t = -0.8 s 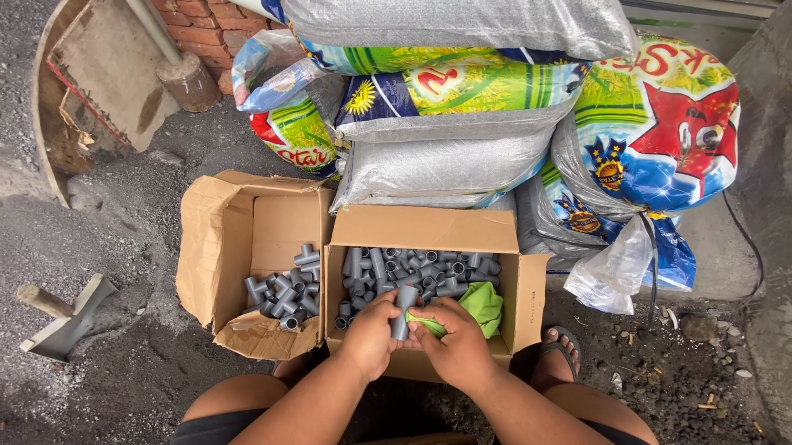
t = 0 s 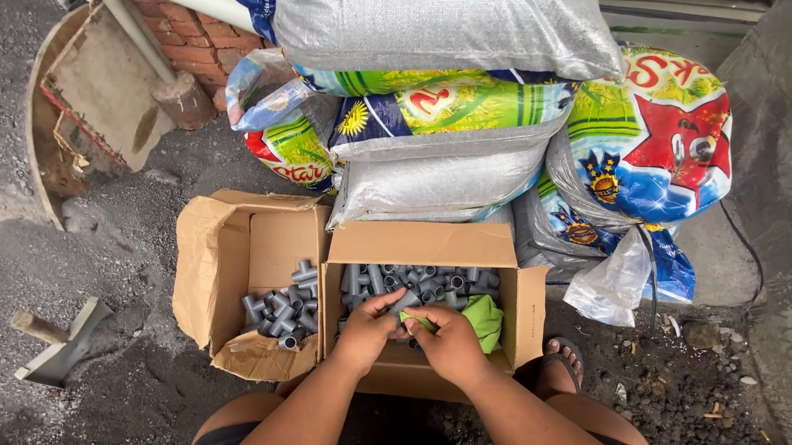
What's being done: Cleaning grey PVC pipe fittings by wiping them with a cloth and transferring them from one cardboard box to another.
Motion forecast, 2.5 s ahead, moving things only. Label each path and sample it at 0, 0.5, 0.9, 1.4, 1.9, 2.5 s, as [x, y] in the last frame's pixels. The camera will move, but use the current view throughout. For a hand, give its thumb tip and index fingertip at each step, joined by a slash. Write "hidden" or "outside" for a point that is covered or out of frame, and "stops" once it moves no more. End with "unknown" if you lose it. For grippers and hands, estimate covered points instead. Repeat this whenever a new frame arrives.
grey PVC tee fitting: [403, 305] [411, 302] [412, 304] [412, 315] [407, 324] [412, 314]
left hand: [394, 317]/[404, 288] [412, 318]/[414, 282] [412, 323]/[413, 284] [414, 331]/[409, 299] [414, 332]/[414, 311] [410, 326]/[414, 288]
right hand: [408, 323]/[402, 312] [429, 307]/[427, 297] [419, 314]/[414, 307] [432, 306]/[428, 299] [415, 326]/[411, 320] [429, 310]/[426, 302]

